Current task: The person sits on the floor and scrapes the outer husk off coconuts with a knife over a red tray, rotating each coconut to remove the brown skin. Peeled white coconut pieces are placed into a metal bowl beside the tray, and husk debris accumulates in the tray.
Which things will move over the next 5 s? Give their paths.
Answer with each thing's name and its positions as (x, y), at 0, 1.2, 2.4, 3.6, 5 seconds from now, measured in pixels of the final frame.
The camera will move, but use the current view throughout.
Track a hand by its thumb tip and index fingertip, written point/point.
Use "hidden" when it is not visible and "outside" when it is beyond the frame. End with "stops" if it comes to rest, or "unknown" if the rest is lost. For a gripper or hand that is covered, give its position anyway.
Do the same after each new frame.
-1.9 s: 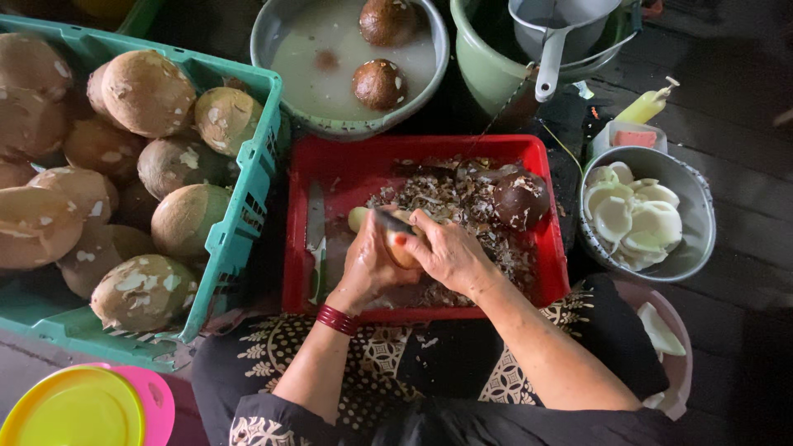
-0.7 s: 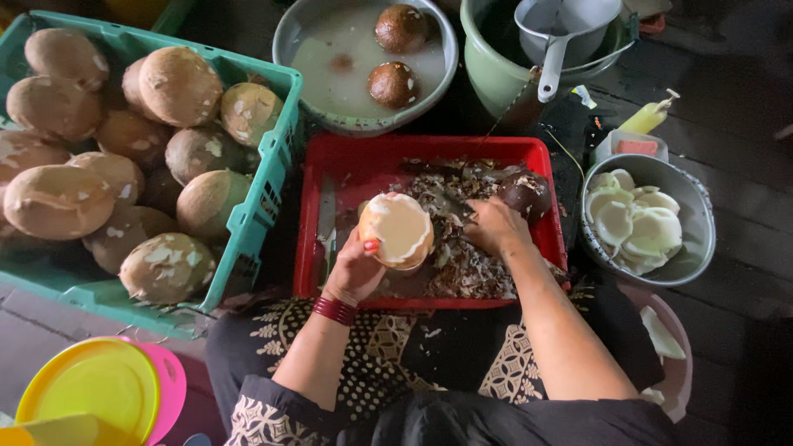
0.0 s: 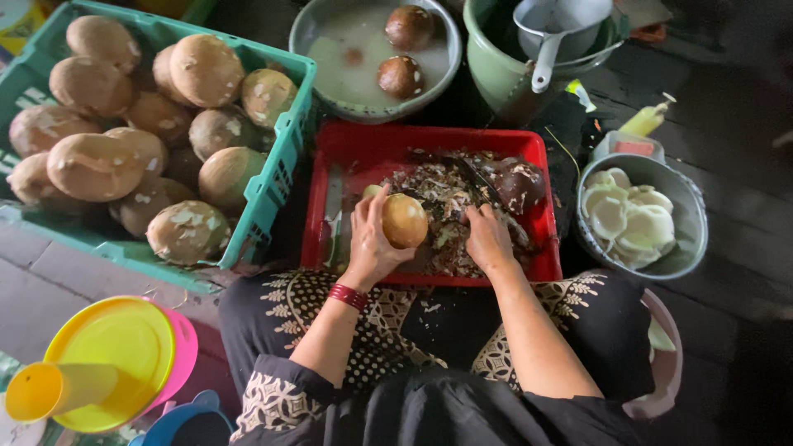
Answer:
coconut half with tan skin: (403, 221) (413, 239) (406, 240) (405, 233) (408, 233)
small scraping knife: (463, 218) (428, 222) (418, 217) (433, 217) (427, 212)
left hand: (416, 249)/(389, 184) (431, 260)/(411, 231) (421, 250)/(418, 240) (427, 261)/(418, 241) (426, 258)/(415, 228)
right hand: (473, 226)/(462, 214) (428, 226)/(433, 207) (416, 220)/(410, 212) (437, 212)/(425, 208) (422, 223)/(417, 213)

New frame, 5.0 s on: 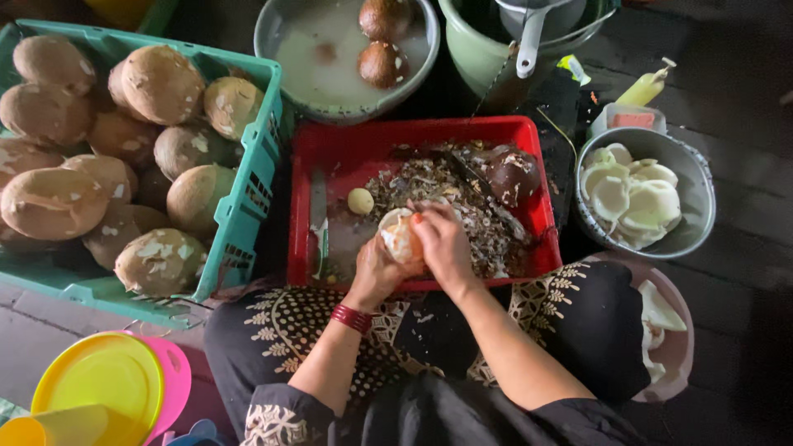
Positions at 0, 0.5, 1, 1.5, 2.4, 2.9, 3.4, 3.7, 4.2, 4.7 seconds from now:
small scraping knife: (418, 213) (390, 238) (421, 212) (400, 224) (426, 201) (388, 234) (416, 204) (410, 214) (416, 207) (426, 198)
right hand: (413, 225)/(407, 214) (411, 235)/(406, 216) (412, 228)/(412, 219) (413, 226)/(415, 215) (433, 216)/(421, 209) (407, 234)/(405, 224) (416, 219)/(406, 212) (409, 221)/(404, 208) (412, 210)/(402, 206) (432, 212)/(421, 204)

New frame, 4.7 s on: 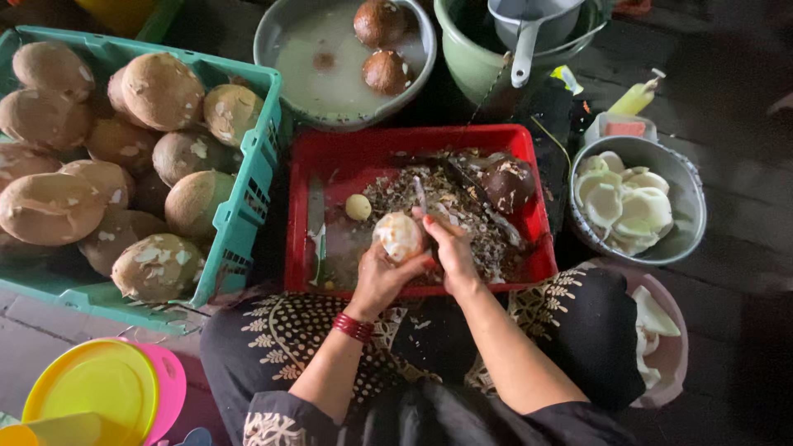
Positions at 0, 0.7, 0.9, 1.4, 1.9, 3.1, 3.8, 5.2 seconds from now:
small scraping knife: (423, 204) (403, 227) (413, 217) (419, 214) (419, 215) (377, 238) stops
left hand: (424, 262)/(410, 238) (416, 258)/(409, 238) (415, 267)/(407, 240) (422, 267)/(417, 244) (413, 274)/(401, 229) (417, 250)/(396, 219) (420, 253)/(400, 229) (420, 266)/(412, 253)
right hand: (429, 218)/(418, 210) (409, 229)/(404, 229) (417, 221)/(407, 217) (417, 222)/(405, 226) (426, 219)/(412, 214) (398, 238)/(399, 223) (399, 237)/(398, 219) (406, 238)/(404, 222)

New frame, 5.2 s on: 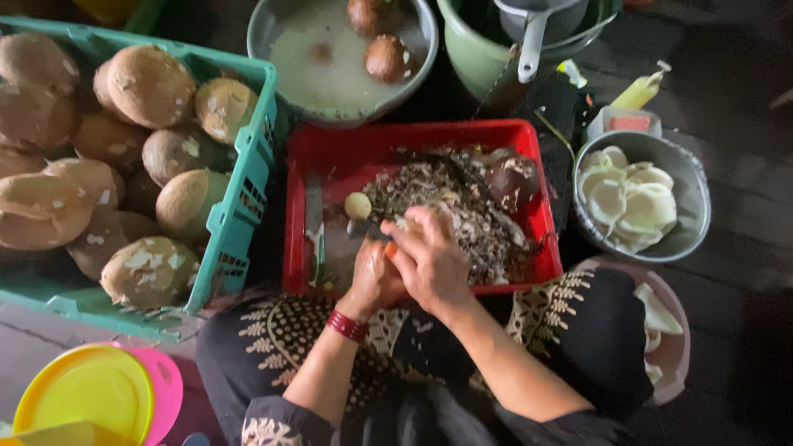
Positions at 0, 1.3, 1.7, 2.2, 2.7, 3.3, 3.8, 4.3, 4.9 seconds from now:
coconut half with tan skin: (399, 242) (406, 246) (407, 248) (400, 247) (394, 232) (393, 246) (408, 254) (402, 245) (412, 251)
small scraping knife: (377, 233) (412, 213) (411, 219) (420, 215) (427, 214) (411, 219) (423, 206) (413, 223) (423, 201)
left hand: (421, 266)/(413, 253) (415, 262)/(414, 256) (418, 267)/(416, 253) (410, 278)/(396, 232) (408, 260)/(373, 205) (422, 270)/(397, 222) (419, 286)/(402, 220) (423, 263)/(406, 219) (423, 267)/(408, 224)
right hand: (407, 237)/(405, 221) (412, 219)/(403, 218) (416, 221)/(406, 219) (424, 222)/(411, 221) (431, 233)/(419, 225) (394, 238)/(392, 229) (430, 215)/(415, 205) (404, 241)/(404, 228) (409, 225)/(406, 208)

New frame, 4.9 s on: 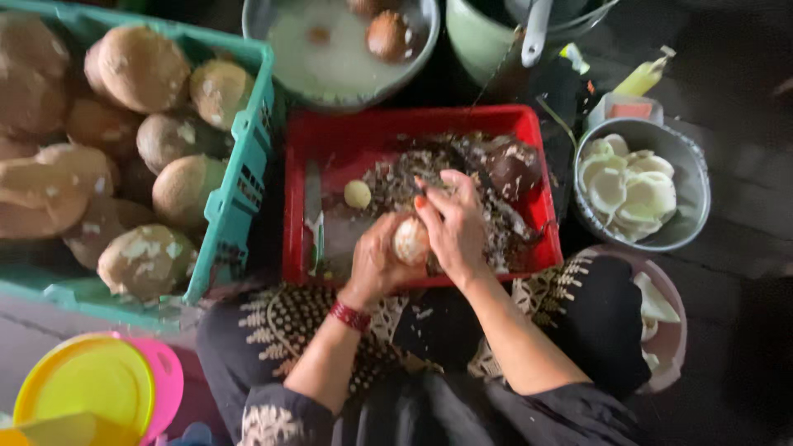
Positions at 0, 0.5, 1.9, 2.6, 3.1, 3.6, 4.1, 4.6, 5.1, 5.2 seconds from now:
coconut half with tan skin: (413, 240) (402, 237) (396, 236) (395, 236) (399, 239) (405, 240) (406, 236) (395, 236) (399, 231) (403, 227)
small scraping knife: (424, 190) (391, 219) (415, 187) (410, 210) (411, 211) (421, 201) (410, 198) (381, 217) (420, 210) (382, 223)
left hand: (423, 256)/(409, 213) (426, 250)/(408, 214) (417, 252)/(408, 230) (421, 256)/(413, 229) (424, 259)/(418, 234) (421, 268)/(419, 237) (426, 258)/(420, 239) (428, 261)/(421, 242) (426, 254)/(417, 227) (425, 249)/(420, 223)
right hand: (410, 214)/(407, 197) (407, 220)/(407, 205) (424, 213)/(412, 206) (412, 220)/(406, 214) (411, 217)/(403, 214) (426, 212)/(414, 208) (409, 213)/(402, 220) (410, 218)/(404, 207) (425, 226)/(418, 215) (415, 228)/(414, 212)

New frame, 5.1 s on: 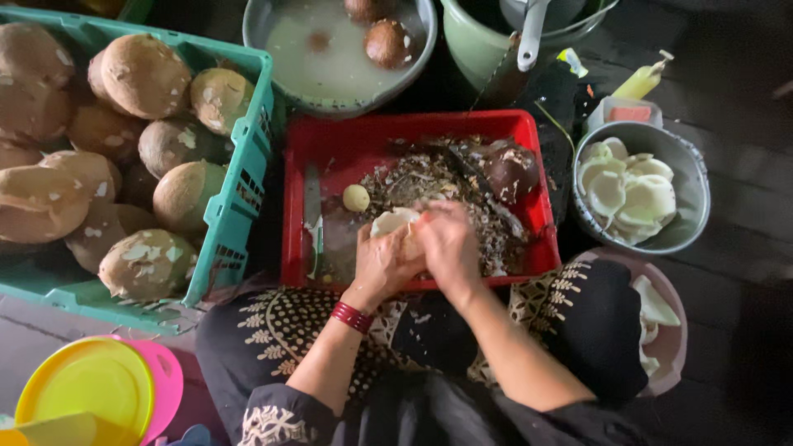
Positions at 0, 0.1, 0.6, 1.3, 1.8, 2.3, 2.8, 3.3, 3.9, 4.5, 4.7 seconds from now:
small scraping knife: (419, 213) (381, 226) (383, 221) (413, 216) (422, 208) (383, 232) (423, 199) (414, 196) (429, 191) (410, 212) (406, 190)
left hand: (424, 257)/(416, 229) (424, 251)/(418, 226) (423, 252)/(421, 227) (429, 259)/(416, 245) (425, 262)/(414, 234) (421, 254)/(413, 223) (421, 264)/(415, 222) (421, 256)/(413, 215) (415, 266)/(406, 228) stops
right hand: (424, 229)/(416, 218) (414, 231)/(412, 215) (414, 230)/(413, 215) (416, 221)/(414, 209) (422, 221)/(418, 217) (405, 236)/(404, 224) (426, 213)/(415, 215) (419, 214)/(410, 210) (436, 214)/(422, 209) (408, 217)/(404, 206) (412, 217)/(403, 216)

